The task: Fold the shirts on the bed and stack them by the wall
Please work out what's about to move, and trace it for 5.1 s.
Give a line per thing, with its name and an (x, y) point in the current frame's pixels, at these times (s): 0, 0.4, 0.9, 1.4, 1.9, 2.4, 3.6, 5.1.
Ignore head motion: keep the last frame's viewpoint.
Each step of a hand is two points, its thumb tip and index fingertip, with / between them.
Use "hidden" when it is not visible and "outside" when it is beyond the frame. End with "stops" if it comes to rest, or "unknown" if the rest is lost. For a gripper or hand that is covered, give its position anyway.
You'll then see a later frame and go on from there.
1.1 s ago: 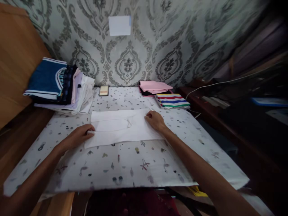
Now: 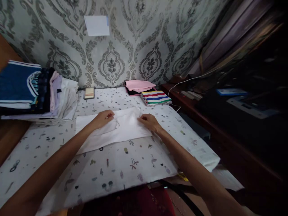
white shirt: (116, 128) (116, 128) (116, 128) (110, 126) (109, 125) (111, 126) (114, 125) (123, 124)
left hand: (112, 117)/(113, 117) (119, 117)/(119, 117) (106, 119)/(106, 121) (80, 135)/(79, 136) (87, 147)/(93, 140) (91, 163)/(96, 144) (81, 114)/(81, 111) (113, 109)/(112, 111)
right hand: (139, 118)/(140, 122) (141, 120)/(142, 122) (141, 119)/(140, 118) (116, 130)/(114, 131) (111, 133)/(108, 131) (103, 148)/(96, 138) (85, 142)/(80, 142) (121, 136)/(117, 132)

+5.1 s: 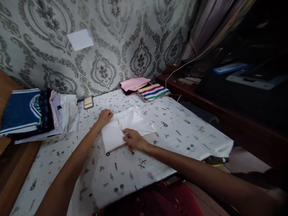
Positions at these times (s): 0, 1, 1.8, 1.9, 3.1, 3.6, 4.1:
left hand: (113, 114)/(112, 116) (110, 121)/(113, 121) (112, 116)/(114, 116) (112, 115)/(114, 116) (117, 133)/(118, 130) (119, 142)/(122, 137) (117, 145)/(121, 139)
right hand: (124, 139)/(120, 136) (120, 120)/(118, 121) (120, 122)/(118, 123) (120, 122)/(118, 124) (122, 130)/(121, 131) (116, 122)/(115, 122) (114, 123)/(112, 120)

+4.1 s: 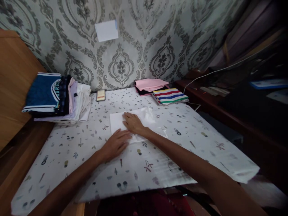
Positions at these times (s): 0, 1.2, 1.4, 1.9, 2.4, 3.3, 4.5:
white shirt: (133, 125) (160, 125) (164, 125) (163, 124) (161, 119) (153, 124) (163, 120)
left hand: (126, 142)/(131, 137) (158, 112)/(152, 110) (159, 115)/(154, 112) (157, 123)/(156, 116) (151, 132)/(154, 133) (145, 115)/(144, 109) (151, 130)/(145, 129)
right hand: (124, 120)/(122, 116) (158, 106)/(152, 110) (156, 114)/(154, 111) (163, 115)/(161, 110) (160, 118)/(158, 111) (143, 121)/(145, 112) (153, 108)/(156, 106)

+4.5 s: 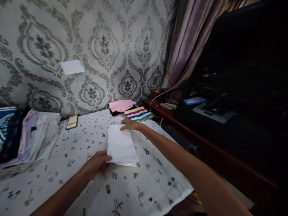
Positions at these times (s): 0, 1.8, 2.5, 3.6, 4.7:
white shirt: (121, 145) hidden (139, 114) stops
blue and white Spider jersey shirt: (5, 123) (5, 123) outside (74, 177) (80, 185)
left hand: (115, 156)/(112, 156) (28, 140)/(30, 136) outside outside/(59, 215) (28, 153)/(28, 151)

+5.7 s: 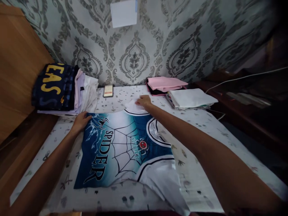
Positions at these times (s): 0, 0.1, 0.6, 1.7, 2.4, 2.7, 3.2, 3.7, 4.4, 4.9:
blue and white Spider jersey shirt: (125, 149) (125, 149) (125, 146) (126, 158) (129, 166) (130, 159) (126, 150) (125, 150) (126, 148) (125, 147)
left hand: (93, 117)/(90, 117) (93, 116)/(90, 116) (90, 141)/(86, 130) (101, 180)/(101, 170) outside (145, 181)/(148, 175) (124, 133)/(123, 123) (105, 126)/(106, 121) (109, 127)/(107, 118) (105, 144)/(103, 131)
right hand: (136, 100)/(136, 98) (137, 101)/(137, 98) (131, 122)/(128, 116) (168, 184)/(174, 184) (179, 205)/(174, 187) (176, 185)/(169, 176) (134, 133)/(134, 123) (135, 122)/(132, 120) (127, 110)/(125, 105) (132, 122)/(131, 114)

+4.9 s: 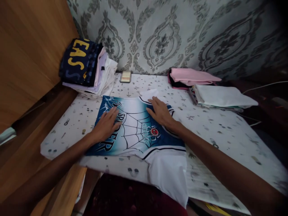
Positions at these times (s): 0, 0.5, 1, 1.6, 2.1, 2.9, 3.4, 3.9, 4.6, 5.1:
blue and white Spider jersey shirt: (136, 129) (136, 131) (133, 132) (135, 132) (135, 133) (135, 134) (134, 135) (136, 134) stops
left hand: (119, 122)/(118, 110) (121, 141)/(125, 126) (119, 102)/(121, 99) (112, 99)/(113, 101) (108, 107)/(110, 108) (126, 114)/(128, 109) (143, 112)/(146, 107) (123, 111)/(127, 107) (140, 126)/(139, 114) (115, 118)/(108, 114)
right hand: (148, 108)/(148, 101) (155, 113)/(152, 105) (159, 92)/(160, 91) (167, 91)/(174, 87) (171, 127)/(167, 124) (173, 103)/(172, 107) (171, 105)/(169, 104) (141, 112)/(137, 104) (140, 112)/(136, 105) (139, 113)/(135, 107)

